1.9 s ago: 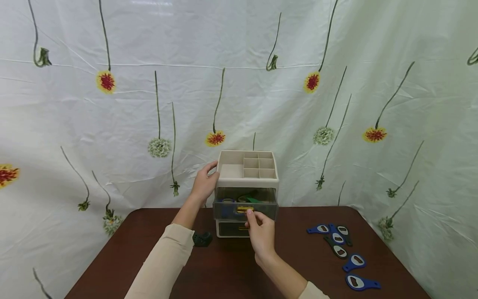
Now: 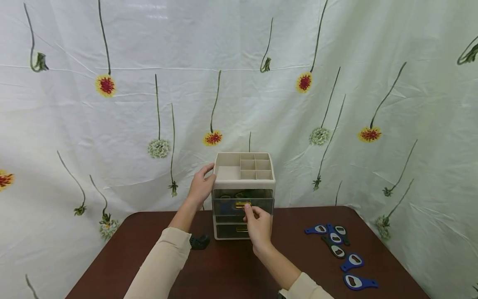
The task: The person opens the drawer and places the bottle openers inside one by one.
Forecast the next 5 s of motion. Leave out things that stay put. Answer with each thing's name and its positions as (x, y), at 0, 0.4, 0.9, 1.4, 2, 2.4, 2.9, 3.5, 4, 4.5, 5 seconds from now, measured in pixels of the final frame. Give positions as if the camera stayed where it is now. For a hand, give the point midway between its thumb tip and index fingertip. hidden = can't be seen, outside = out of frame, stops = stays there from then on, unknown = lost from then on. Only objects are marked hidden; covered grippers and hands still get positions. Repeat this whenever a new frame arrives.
right hand: (234, 207) (234, 205) (235, 202) (235, 200) (234, 197) (235, 195) (238, 201) (238, 214) (236, 215) (237, 217) (238, 221)

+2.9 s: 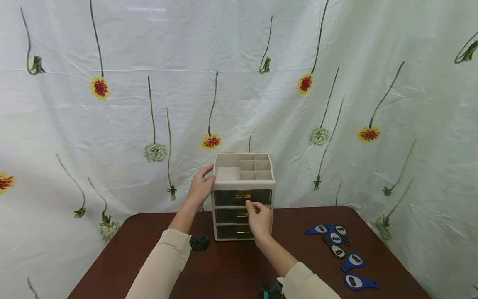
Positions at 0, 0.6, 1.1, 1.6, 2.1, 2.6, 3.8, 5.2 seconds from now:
translucent middle drawer with gold handle: (243, 216) (243, 217) (243, 217) (243, 220) (243, 222) (244, 224) (244, 228) (245, 235)
right hand: (237, 202) (238, 216) (236, 216) (236, 219) (237, 223) (237, 226) (238, 232) (239, 243)

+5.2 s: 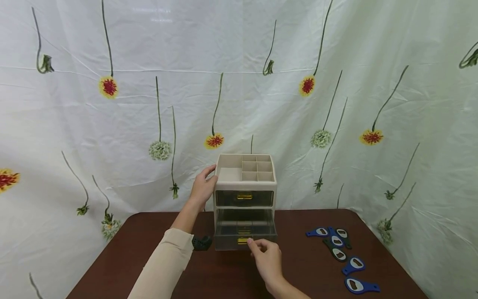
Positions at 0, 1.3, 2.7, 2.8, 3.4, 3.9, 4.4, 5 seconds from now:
blue bottle opener: (361, 287) (361, 287) (361, 287) (361, 287) (358, 285) (356, 284) (337, 254) (311, 234)
right hand: (238, 241) (244, 247) (325, 265) (330, 270) (338, 284) (333, 284) (314, 255) (290, 236)

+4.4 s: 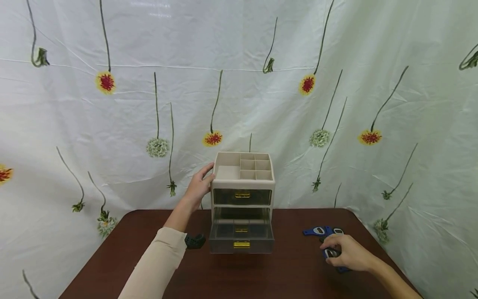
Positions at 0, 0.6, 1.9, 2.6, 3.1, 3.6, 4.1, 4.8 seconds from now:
blue bottle opener: (335, 253) (309, 234) (232, 222) stops
right hand: (311, 254) (287, 235) (213, 226) (215, 218) (224, 214) (239, 212) (264, 212) (297, 220)

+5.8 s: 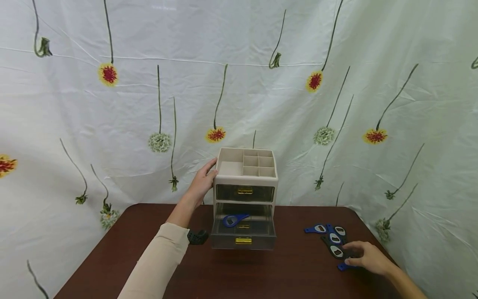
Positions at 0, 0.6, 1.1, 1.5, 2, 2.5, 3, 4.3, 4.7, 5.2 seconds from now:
blue bottle opener: (348, 264) (348, 264) (349, 266) (348, 260) (342, 238) (320, 217) (288, 208) (237, 232) stops
right hand: (334, 253) (340, 262) (341, 266) (343, 260) (334, 238) (310, 218) (279, 209) (226, 222) (229, 217) (243, 216)

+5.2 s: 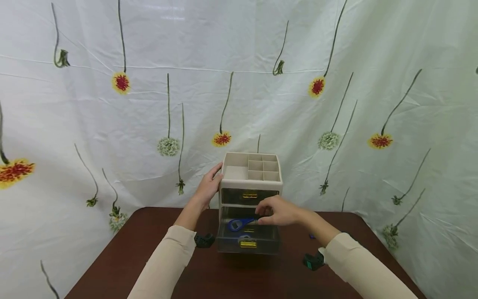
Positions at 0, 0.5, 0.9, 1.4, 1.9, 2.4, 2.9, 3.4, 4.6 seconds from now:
dark green bottle opener: (337, 252) (337, 252) (337, 252) (337, 252) (337, 252) (337, 252) (337, 251) (330, 238) (282, 211)
right hand: (247, 218) (266, 217) (284, 218) (303, 227) (321, 245) (327, 255) (327, 252) (320, 241) (275, 217)

